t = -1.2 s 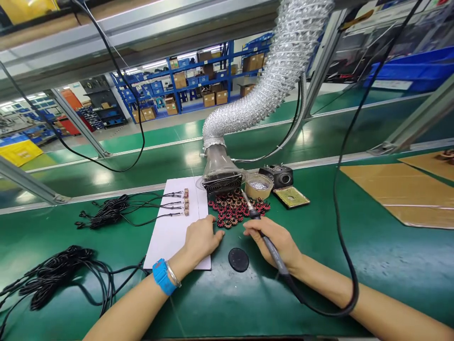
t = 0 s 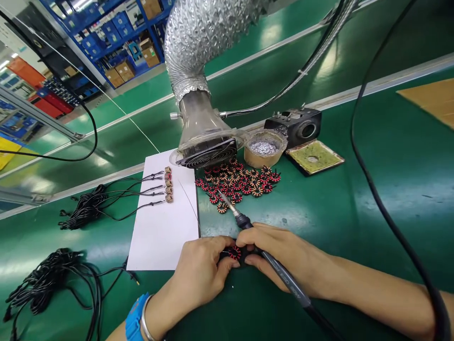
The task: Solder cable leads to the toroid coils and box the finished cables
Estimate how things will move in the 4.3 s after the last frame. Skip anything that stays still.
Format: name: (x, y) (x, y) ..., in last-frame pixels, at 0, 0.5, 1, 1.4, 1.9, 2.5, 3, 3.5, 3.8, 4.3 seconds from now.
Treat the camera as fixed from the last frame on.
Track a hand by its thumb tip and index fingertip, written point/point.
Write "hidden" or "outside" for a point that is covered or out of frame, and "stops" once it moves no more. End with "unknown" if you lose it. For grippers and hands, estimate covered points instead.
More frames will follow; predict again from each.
soldering iron: (268, 258) (266, 252) (267, 255) (265, 253) (262, 256) (261, 263) (268, 279) (267, 257) (253, 274) (272, 244)
thin solder wire: (184, 192) (183, 195) (182, 189) (179, 192) (178, 196) (180, 208) (181, 208) (183, 203) (181, 208) hidden
left hand: (234, 259)/(238, 251) (238, 265)/(235, 247) (227, 251)/(232, 251) (226, 245)/(223, 257) (224, 244)/(219, 258) (226, 257)/(225, 270) (229, 263)/(232, 276) (224, 253)/(226, 252) (220, 256)/(218, 270) (226, 266)/(230, 261)
right hand: (255, 253)/(240, 250) (255, 252)/(242, 249) (248, 249)/(239, 252) (245, 251)/(233, 249) (242, 252)/(232, 253) (245, 251)/(232, 254) (251, 268)/(236, 270) (249, 248)/(235, 245) (238, 260)/(224, 258) (260, 235)/(243, 230)

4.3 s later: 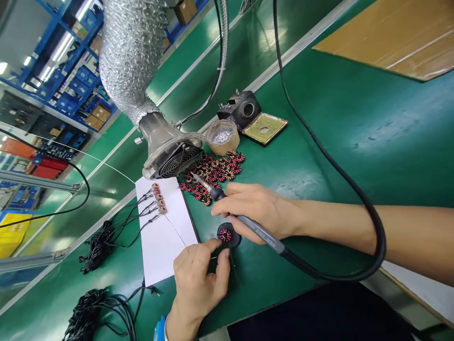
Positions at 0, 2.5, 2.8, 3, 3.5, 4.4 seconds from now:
soldering iron: (243, 218) hidden hidden (171, 319) (212, 261) (227, 233)
bundled black cable: hidden outside outside outside (100, 339) (104, 316)
thin solder wire: hidden hidden hidden hidden (115, 179) (159, 210)
left hand: (220, 252)/(221, 246) outside outside outside (163, 277)/(170, 253) (201, 237)/(213, 251)

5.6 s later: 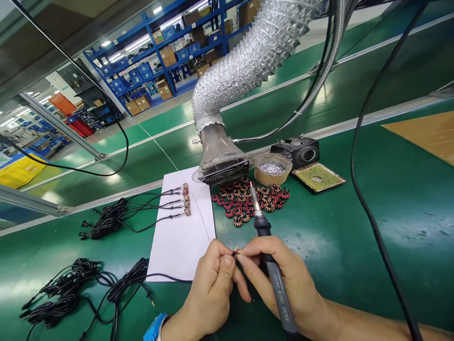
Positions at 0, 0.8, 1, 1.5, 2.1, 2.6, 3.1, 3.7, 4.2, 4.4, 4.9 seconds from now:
soldering iron: (272, 267) (277, 261) (273, 266) (255, 268) (268, 273) (314, 278) (366, 292) (362, 293) (362, 308) (364, 320) (365, 321)
bundled black cable: (129, 279) (127, 280) (125, 281) (123, 280) (125, 276) (128, 276) (137, 273) (139, 272) stops
thin solder wire: (196, 204) (195, 211) (195, 213) (191, 218) (186, 222) (189, 222) (193, 225) stops
left hand: (230, 254)/(235, 265) (243, 263)/(235, 275) (244, 270)/(239, 279) (241, 273)/(244, 280) (239, 260)/(238, 274) (240, 256)/(242, 267) stops
right hand: (245, 257)/(246, 258) (245, 258)/(245, 251) (249, 262)/(246, 260) (244, 263)/(229, 259) (250, 263)/(236, 260) (280, 261)/(261, 243) (317, 274)/(304, 264) (313, 274)/(303, 266) (313, 289)/(299, 277) (316, 297)/(298, 286) (323, 300)/(303, 286)

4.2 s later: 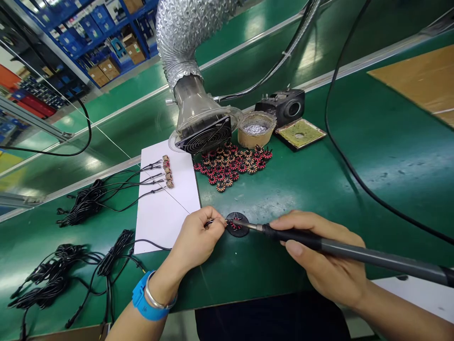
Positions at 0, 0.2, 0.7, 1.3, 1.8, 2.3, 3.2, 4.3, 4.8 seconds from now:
soldering iron: (328, 245) (330, 256) (332, 257) (333, 252) (247, 240) (245, 238) (298, 232) (311, 231) (337, 243)
left hand: (222, 219)/(222, 228) (223, 219)/(223, 229) (222, 220)/(223, 229) (222, 220)/(223, 229) (224, 221)/(219, 238) (225, 229)/(229, 234) (224, 222)/(223, 235) stops
right hand: (286, 236)/(274, 229) (289, 244)/(273, 237) (295, 245)/(277, 236) (293, 240)/(279, 224) (235, 226)/(218, 228) (233, 230)/(217, 222) (264, 217)/(249, 195) (274, 218)/(260, 202) (305, 237)/(284, 226)

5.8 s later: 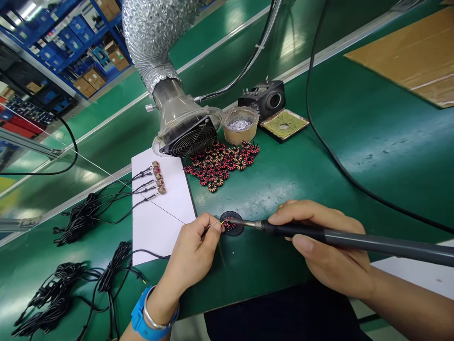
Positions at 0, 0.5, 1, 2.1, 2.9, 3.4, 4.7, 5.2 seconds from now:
soldering iron: (328, 237) (330, 236) (257, 227) (243, 235) (245, 243) (242, 254) (254, 233) (294, 249)
red and copper toroid coil: (229, 224) (229, 223) (226, 225) (216, 230) hidden hidden (225, 230) (230, 223)
left hand: (219, 222)/(219, 237) (219, 222)/(220, 236) (215, 222)/(218, 236) (223, 231)/(227, 242) (224, 233)/(232, 241) (222, 234)/(224, 244) (221, 225)/(224, 236) (221, 225)/(226, 237)
right hand: (292, 237)/(274, 226) (293, 235)/(273, 223) (236, 220)/(221, 220) (228, 229)/(210, 226) (237, 238)/(209, 230) (241, 240)/(207, 230) (236, 224)/(222, 227) (260, 234)/(242, 222)

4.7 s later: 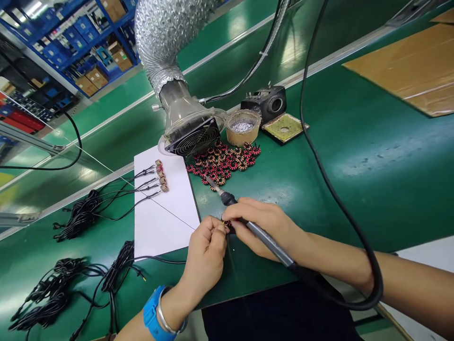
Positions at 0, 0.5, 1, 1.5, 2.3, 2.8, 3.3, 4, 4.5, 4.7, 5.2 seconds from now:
soldering iron: (255, 229) (294, 242) (337, 252) (331, 256) (343, 259) (300, 230) (253, 233) (259, 239) (266, 238) (269, 237) (263, 246)
thin solder wire: (169, 211) (171, 212) (171, 210) (172, 211) (172, 211) (172, 210) (172, 211) (173, 208) (174, 207) stops
left hand: (222, 222)/(226, 233) (223, 222)/(227, 234) (222, 223)/(226, 235) (223, 224)/(226, 237) (224, 224)/(227, 236) (226, 222)/(230, 234) (227, 225)/(230, 241) (226, 223)/(227, 240) (228, 222)/(234, 244) (230, 224)/(235, 243) (231, 224)/(233, 240)
right hand: (237, 221)/(224, 224) (261, 229)/(245, 217) (295, 246)/(275, 233) (295, 252)/(273, 240) (303, 255)/(280, 240) (268, 222)/(254, 210) (235, 228)/(222, 229) (240, 228)/(225, 226) (245, 228)/(230, 216) (247, 225)/(232, 216) (244, 233)/(226, 230)

